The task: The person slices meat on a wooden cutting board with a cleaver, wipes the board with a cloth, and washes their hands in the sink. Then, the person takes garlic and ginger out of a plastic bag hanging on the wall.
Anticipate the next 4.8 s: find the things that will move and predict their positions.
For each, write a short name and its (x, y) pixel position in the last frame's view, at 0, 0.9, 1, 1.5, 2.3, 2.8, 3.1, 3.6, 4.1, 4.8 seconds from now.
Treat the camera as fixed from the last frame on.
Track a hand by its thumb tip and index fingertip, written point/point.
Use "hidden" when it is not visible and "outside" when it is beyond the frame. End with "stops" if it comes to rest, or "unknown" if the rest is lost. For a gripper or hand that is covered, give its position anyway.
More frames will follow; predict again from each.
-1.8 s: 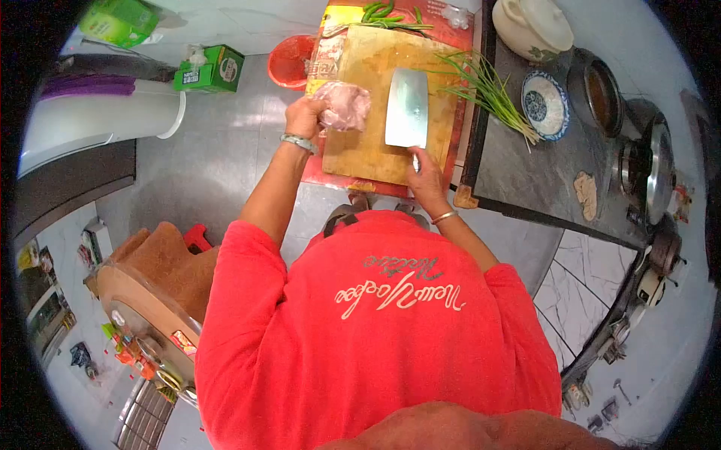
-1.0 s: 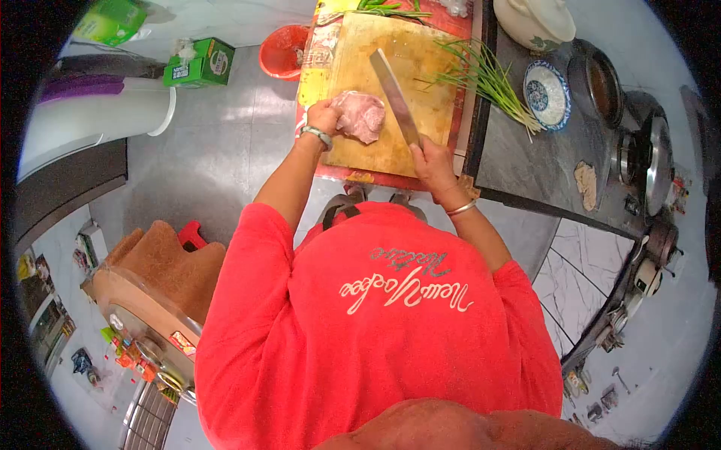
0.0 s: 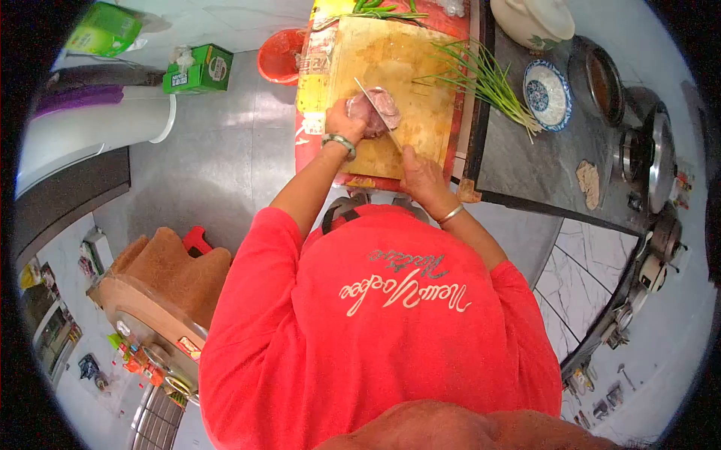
steel cleaver: (379, 115) (383, 115) (383, 115) (385, 113) (387, 109) (360, 134) (374, 130) (439, 106) (431, 119) (393, 129)
large chunk of raw pork: (372, 111) (364, 115) (355, 118) (439, 61) (545, 95) stops
small strip of raw pork: hidden hidden (387, 101) (387, 101) (387, 101) (387, 101) (387, 101) (387, 86) (370, 111) (367, 110)
left hand: (363, 114)/(350, 103) (347, 119)/(342, 109) (341, 118)/(338, 110) (435, 61)/(429, 44) (472, 111)/(471, 97) (312, 197)/(311, 189) (325, 168)/(325, 157) (398, 104)/(377, 81) (356, 97)/(366, 82) (359, 121)/(373, 115)
right hand: (408, 168)/(410, 158) (409, 163)/(412, 153) (408, 163)/(411, 155) (407, 164)/(405, 149) (405, 176)/(403, 162) (393, 177)/(383, 148) (401, 166)/(389, 144) (452, 163)/(451, 136) (442, 158)/(443, 132) (411, 175)/(412, 163)

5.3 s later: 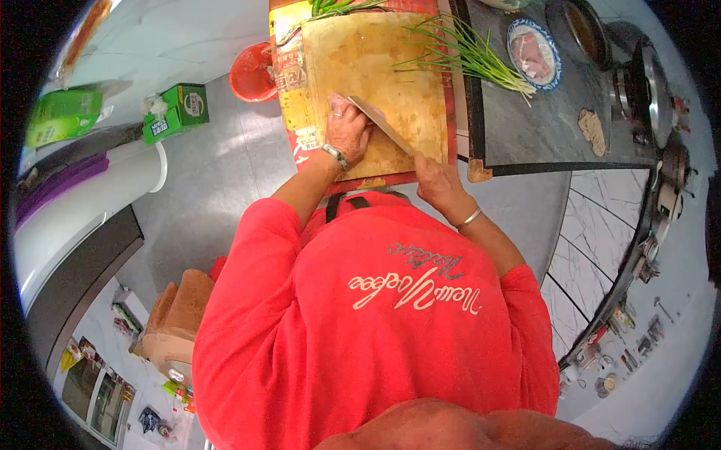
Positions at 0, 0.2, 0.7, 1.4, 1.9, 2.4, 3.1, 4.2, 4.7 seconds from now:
steel cleaver: (382, 125) (383, 127) (386, 126) (390, 110) (387, 126) (367, 105) (379, 116) (384, 123) (362, 91)
right hand: (424, 175)/(421, 162) (426, 175)/(424, 166) (429, 174)/(427, 167) (419, 159)/(420, 149) (426, 177)/(425, 166) (406, 149)/(405, 141) (415, 162)/(413, 156) (413, 168)/(417, 167) (385, 137)/(391, 136)

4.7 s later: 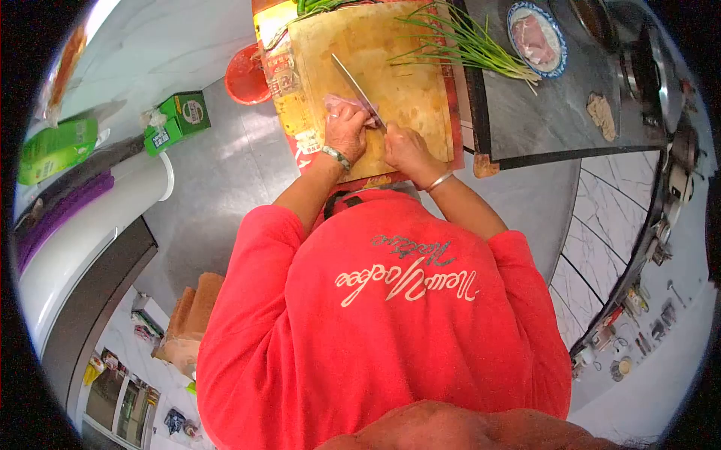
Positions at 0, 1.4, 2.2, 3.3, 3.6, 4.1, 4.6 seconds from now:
steel cleaver: (357, 91) (383, 115) (366, 98) (373, 105) (382, 121) (360, 88) (383, 116)
left hand: (361, 125)/(368, 119) (359, 127)/(365, 120) (362, 126)/(367, 117) (362, 125)/(366, 115) (362, 124)/(365, 117) (361, 124)/(363, 118) (355, 129)/(356, 108)
right hand: (386, 137)/(392, 135) (407, 162)/(410, 160) (390, 147)/(394, 144) (392, 154)/(398, 150) (405, 171)/(409, 171) (381, 140)/(385, 137) (403, 163)/(409, 162)

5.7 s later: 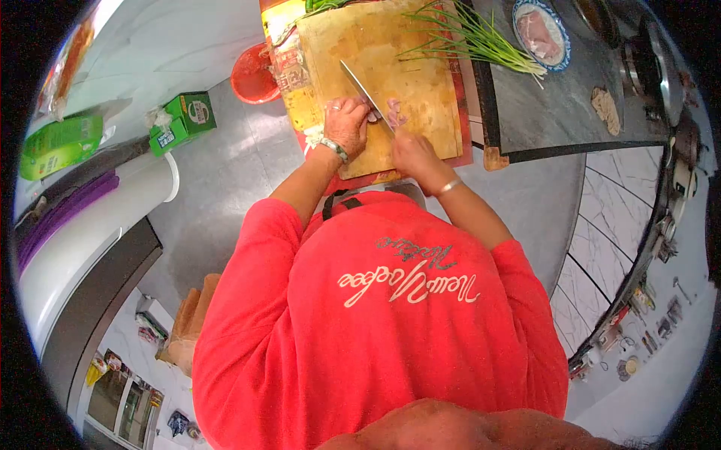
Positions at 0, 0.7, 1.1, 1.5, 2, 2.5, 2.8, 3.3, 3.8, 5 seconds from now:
steel cleaver: (367, 96) (382, 118) (360, 84) (380, 116) (381, 119) (367, 104) (368, 103) (374, 117) (351, 91) (356, 103)
left hand: (364, 117)/(369, 111) (364, 117)/(365, 112) (363, 118)/(365, 113) (362, 118)/(364, 114) (359, 117)/(360, 111) (359, 118)/(362, 113) (358, 120)/(360, 113) (356, 119)/(359, 113) (356, 120)/(362, 112) (351, 123)/(354, 112)
right hand: (396, 143)/(399, 139) (408, 164)/(412, 164) (384, 129)/(389, 126) (405, 164)/(411, 162) (405, 168)/(411, 166) (392, 152)/(394, 148) (395, 150)/(398, 148) (399, 165)/(403, 162) (384, 133)/(385, 128) (383, 151)/(388, 150)

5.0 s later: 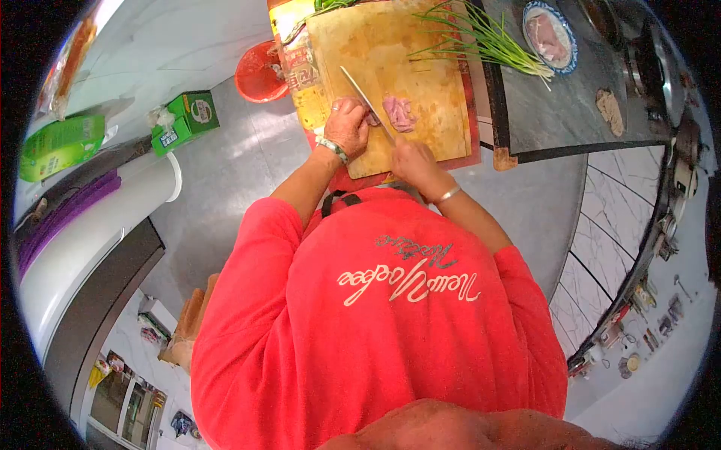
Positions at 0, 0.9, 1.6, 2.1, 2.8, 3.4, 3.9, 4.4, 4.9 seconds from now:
steel cleaver: (367, 102) (381, 116) (387, 118) (377, 112) (378, 112) (371, 107) (381, 116) (373, 119) (364, 103)
right hand: (395, 151)/(400, 149) (403, 164)/(407, 162) (410, 164)/(416, 162) (399, 159)/(403, 158) (403, 160)/(409, 158) (391, 155)/(397, 157) (400, 158)/(405, 155) (397, 164)/(403, 162) (385, 149)/(390, 147)

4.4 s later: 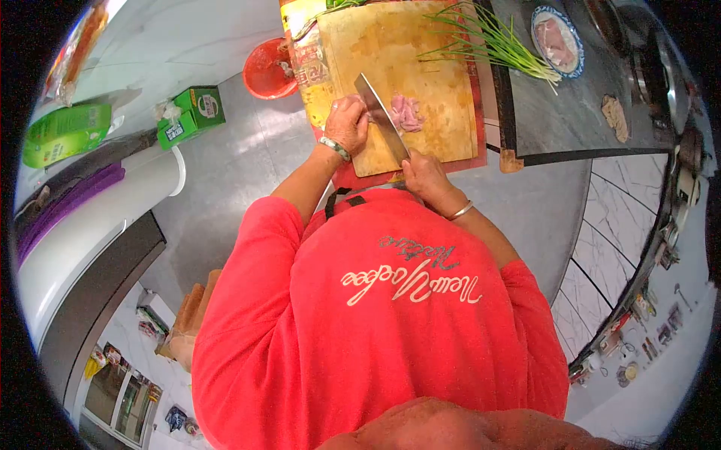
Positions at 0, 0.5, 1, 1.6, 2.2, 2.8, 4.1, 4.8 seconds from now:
steel cleaver: (382, 117) (373, 101) (387, 110) (373, 104) (389, 105) (397, 120) (390, 127) (385, 121)
right hand: (404, 163)/(410, 161) (392, 147)/(397, 146) (406, 156)/(412, 154) (393, 153)/(397, 151) (408, 149)/(414, 148) (416, 164)/(422, 161) (416, 173)/(422, 172) (410, 167)/(414, 166)

